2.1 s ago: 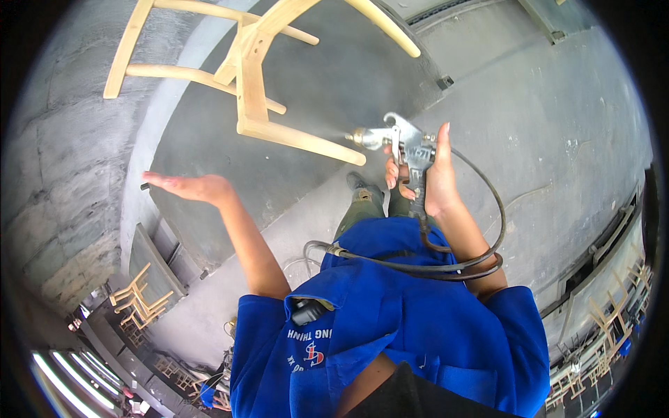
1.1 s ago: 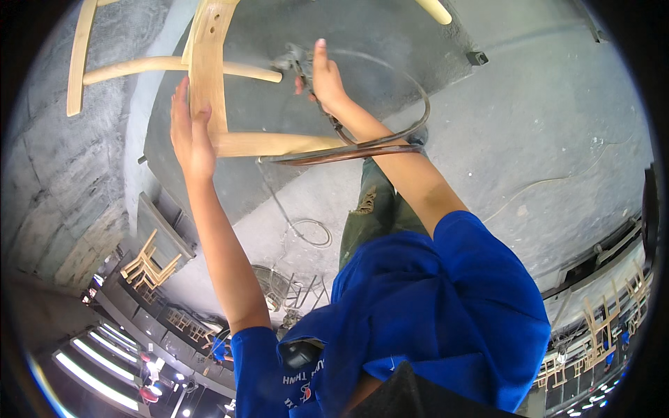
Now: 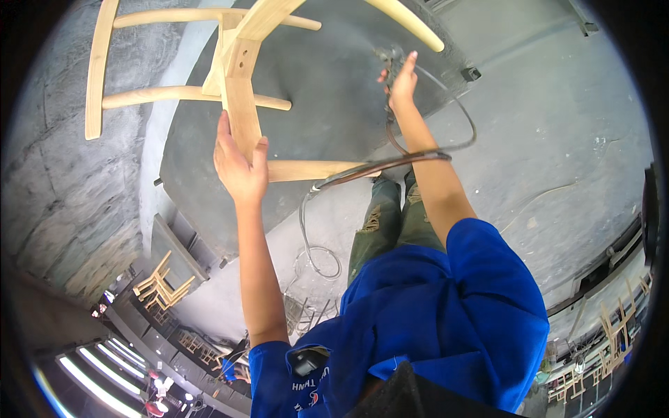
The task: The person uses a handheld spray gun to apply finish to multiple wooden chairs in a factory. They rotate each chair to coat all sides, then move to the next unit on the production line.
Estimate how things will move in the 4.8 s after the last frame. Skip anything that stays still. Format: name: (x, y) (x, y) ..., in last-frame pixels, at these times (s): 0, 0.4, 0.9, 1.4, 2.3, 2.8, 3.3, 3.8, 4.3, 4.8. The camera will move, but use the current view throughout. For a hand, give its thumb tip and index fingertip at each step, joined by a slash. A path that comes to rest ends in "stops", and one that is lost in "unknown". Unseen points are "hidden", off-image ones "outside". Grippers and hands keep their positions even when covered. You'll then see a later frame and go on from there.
metal spray gun: (393, 65) (475, 172) (480, 54) (322, 37) (199, 113) (112, 230) (75, 247) hidden (222, 137) (447, 197)
grey and brown spray hoses: (382, 166) (462, 229) (459, 250) (382, 273) (289, 292) (245, 349) (209, 354) (274, 338) (402, 283) (419, 284)
light wooden chair frame: (235, 52) (265, 60) stops
left hand: (262, 137)/(224, 114) (321, 144)/(290, 131) (370, 209)/(379, 206) (309, 273)/(301, 255) (241, 268)/(241, 251) (232, 278)/(232, 257) (222, 285)/(222, 264) (243, 275)/(241, 257) (312, 227)/(317, 207) (312, 145)/(300, 125)
right hand: (415, 52)/(386, 61) (478, 166)/(466, 169) (534, 71)/(453, 60) (362, 3)/(313, 44) (206, 130)/(208, 107) (125, 242)/(123, 226) (87, 254)/(90, 246) unknown

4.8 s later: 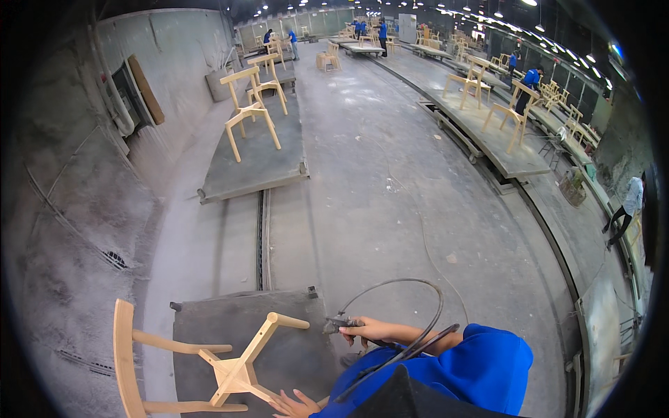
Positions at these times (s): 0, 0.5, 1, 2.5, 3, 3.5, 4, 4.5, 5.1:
metal spray gun: (341, 325) (342, 323) (314, 332) outside (337, 298) (320, 294) (318, 322) (286, 333) (252, 306)
grey and brown spray hoses: (402, 353) (400, 357) (411, 345) outside (415, 372) (388, 330) (399, 332) (371, 349) (349, 346)
left hand: (295, 389)/(281, 389) (285, 397)/(270, 400) (340, 403)/(336, 401) outside outside/(368, 411) (361, 384)/(352, 368) (368, 381)/(357, 367) (357, 399)/(347, 387) (341, 400)/(334, 392)
right hand: (340, 332)/(343, 338) (341, 332)/(341, 332) (328, 335)/(318, 326) outside (339, 292)/(339, 304) (318, 285)/(322, 293) (324, 330)/(316, 320) (287, 336)/(291, 339) (242, 298)/(248, 304)

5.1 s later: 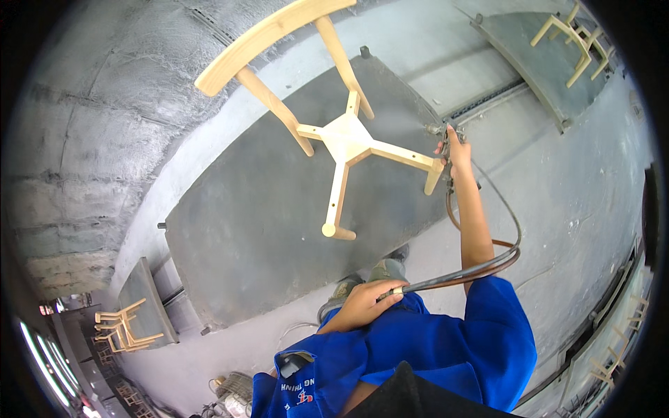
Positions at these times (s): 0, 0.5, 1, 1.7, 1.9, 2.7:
metal spray gun: (447, 138) (405, 160) (151, 129) (235, 182) (249, 193) (309, 277)
grey and brown spray hoses: (460, 277) (393, 314) (229, 343) (250, 244) (256, 246) (339, 324)
left hand: (400, 297)/(404, 283) (323, 309)/(333, 290) (222, 292)/(236, 271) (206, 287)/(216, 277) (211, 282)/(221, 271) (286, 305)/(294, 296)
right hand: (451, 124)/(446, 133) (403, 153)/(404, 153) (159, 147)/(152, 119) (233, 189)/(237, 178) (243, 201)/(248, 189) (309, 271)/(311, 272)

